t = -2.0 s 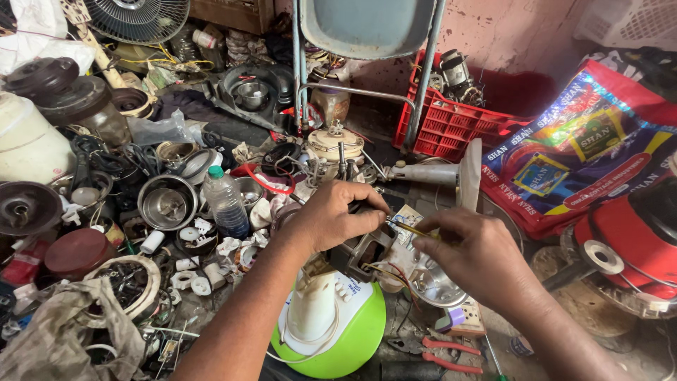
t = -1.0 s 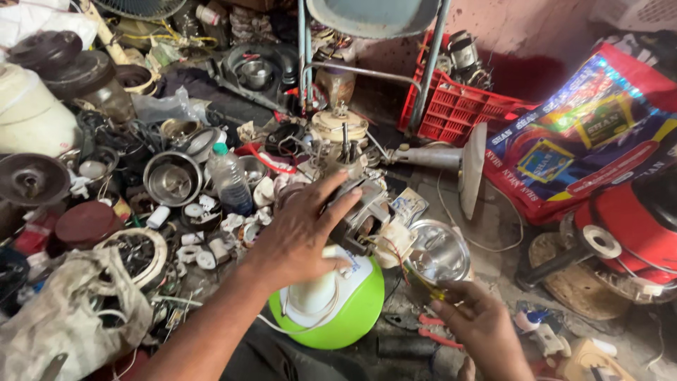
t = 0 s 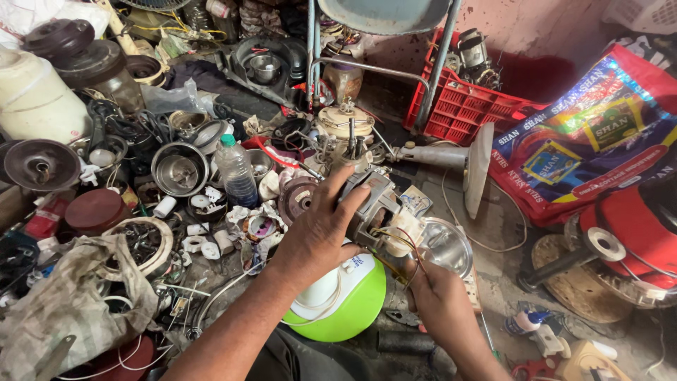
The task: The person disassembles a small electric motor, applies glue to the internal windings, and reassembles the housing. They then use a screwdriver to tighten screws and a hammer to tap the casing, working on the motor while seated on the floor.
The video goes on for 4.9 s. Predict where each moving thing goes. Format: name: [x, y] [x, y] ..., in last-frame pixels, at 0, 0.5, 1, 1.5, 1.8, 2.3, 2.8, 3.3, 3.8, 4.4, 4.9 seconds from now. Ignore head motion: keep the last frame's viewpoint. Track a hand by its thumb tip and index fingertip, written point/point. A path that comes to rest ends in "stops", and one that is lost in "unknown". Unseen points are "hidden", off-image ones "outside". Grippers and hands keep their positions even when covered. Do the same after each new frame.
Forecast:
table fan motor on green and white stand: [372, 212] [373, 212] [374, 210] [370, 206] [370, 205] [371, 205] [374, 201] [380, 197] [371, 196] stops
yellow-handled screwdriver: [402, 274] [405, 269] [409, 267] [406, 261] [405, 258] [410, 262] [449, 212] [440, 209] [448, 226] [420, 262] [416, 260]
left hand: [362, 253]/[365, 188] [364, 250]/[366, 186] [368, 250]/[366, 187] [361, 242]/[354, 178] [359, 241]/[356, 177] [363, 242]/[355, 172] [349, 240]/[361, 169] [355, 237]/[360, 166] [354, 239]/[357, 161] [373, 248]/[357, 161] [374, 244]/[358, 164]
right hand: [403, 273]/[406, 278] [400, 272]/[403, 269] [409, 269]/[419, 272] [413, 265]/[421, 267] [409, 268]/[415, 258] [409, 267]/[422, 263] [464, 224]/[430, 195] [400, 231]/[414, 189] [421, 244]/[436, 202] [416, 272]/[414, 248] [412, 271]/[412, 249]

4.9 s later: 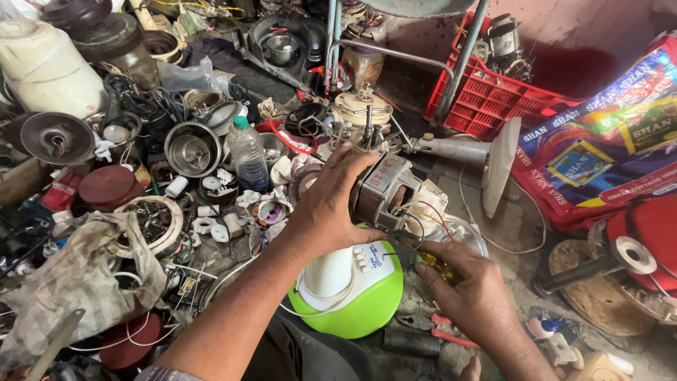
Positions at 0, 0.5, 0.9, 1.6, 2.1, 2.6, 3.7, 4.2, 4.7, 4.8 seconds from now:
yellow-handled screwdriver: [428, 259] [427, 252] [420, 249] [421, 252] [428, 257] [418, 250] [419, 249] [427, 253] [406, 300] [410, 292]
right hand: [423, 270]/[425, 247] [419, 258]/[429, 245] [422, 253]/[432, 259] [425, 258]/[435, 254] [421, 260]/[434, 248] [418, 261]/[425, 247] [425, 252]/[435, 240] [421, 256]/[431, 241] [412, 276]/[420, 279] [423, 274]/[426, 281]

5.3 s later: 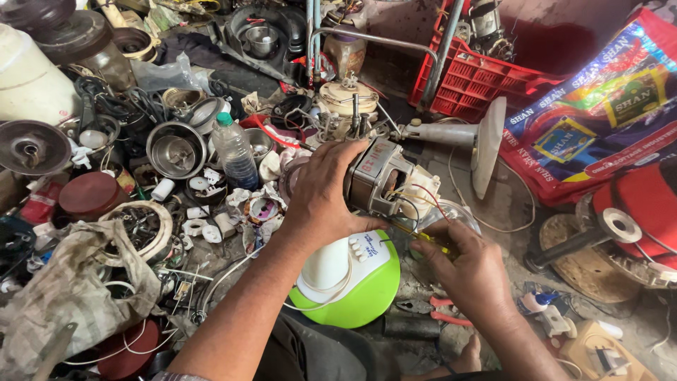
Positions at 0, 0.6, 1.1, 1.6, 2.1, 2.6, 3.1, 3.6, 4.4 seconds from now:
yellow-handled screwdriver: [428, 240] [422, 237] [421, 232] [412, 231] [419, 238] [420, 236] [412, 232] [407, 232] [416, 226]

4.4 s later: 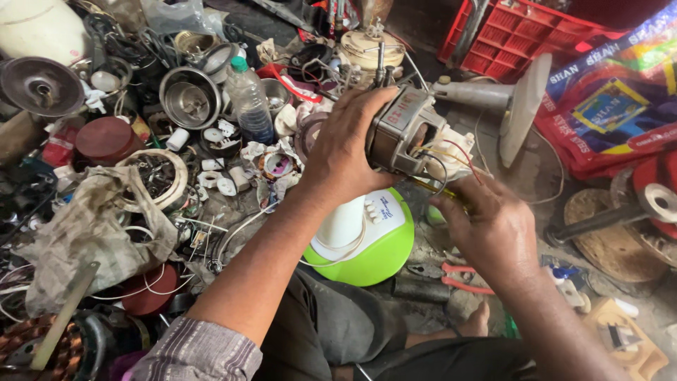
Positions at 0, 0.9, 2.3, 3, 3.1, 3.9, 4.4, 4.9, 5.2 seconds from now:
yellow-handled screwdriver: [439, 189] [438, 188] [430, 192] [444, 194] [432, 198] [433, 196] [431, 194] [435, 197] [441, 203]
right hand: [437, 201]/[451, 189] [434, 199]/[453, 198] [432, 200]/[445, 190] [437, 202]/[451, 191] [436, 201]/[450, 198] [435, 200]/[448, 197] [429, 201]/[444, 210] [443, 202]/[453, 199] [436, 213]/[451, 197]

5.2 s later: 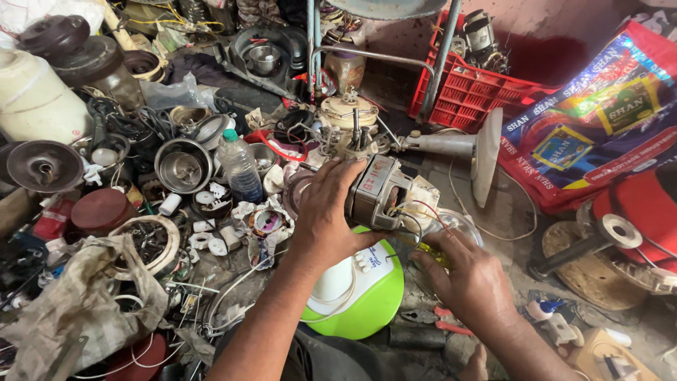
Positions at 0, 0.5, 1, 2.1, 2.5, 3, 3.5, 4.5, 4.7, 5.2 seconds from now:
table fan motor on green and white stand: [379, 194] [379, 194] [379, 194] [381, 194] [381, 195] [381, 195] [379, 195] [380, 195] [379, 198] [377, 179]
yellow-handled screwdriver: [421, 248] [417, 246] [418, 248] [411, 250] [420, 248] [414, 247] [412, 248] [413, 248] [420, 267] [483, 212]
left hand: [383, 236]/[361, 161] [379, 232]/[362, 160] [375, 232]/[362, 161] [377, 234]/[362, 162] [375, 235]/[362, 162] [373, 237]/[362, 163] [375, 235]/[362, 164] [374, 235]/[363, 164] [376, 238]/[363, 166] [395, 180]/[362, 145]
right hand: [418, 257]/[429, 241] [416, 257]/[426, 239] [415, 259]/[427, 245] [413, 248]/[415, 266] [419, 252]/[432, 245] [423, 255]/[433, 255] [417, 256]/[427, 266] [415, 251]/[427, 264] [417, 244]/[411, 278] [475, 222]/[479, 210]

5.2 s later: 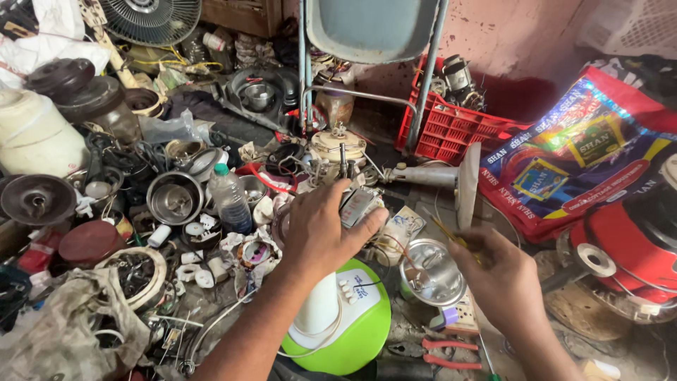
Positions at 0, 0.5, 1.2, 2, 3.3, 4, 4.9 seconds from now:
table fan motor on green and white stand: [358, 212] [357, 217] [360, 218] [358, 220] [358, 221] [358, 222] [352, 226]
yellow-handled screwdriver: [459, 242] [419, 235] [416, 238] [406, 228] [408, 235] [418, 239] outside
left hand: [374, 213]/[344, 180] [355, 210]/[355, 189] [361, 214]/[358, 192] [363, 216]/[341, 194] [357, 216]/[343, 196] [357, 216]/[341, 200] [295, 190]/[307, 188]
right hand: [452, 253]/[456, 241] [413, 241]/[413, 223] [412, 234]/[412, 231] [412, 235]/[414, 239] [409, 234]/[415, 235] [411, 226]/[412, 240] outside

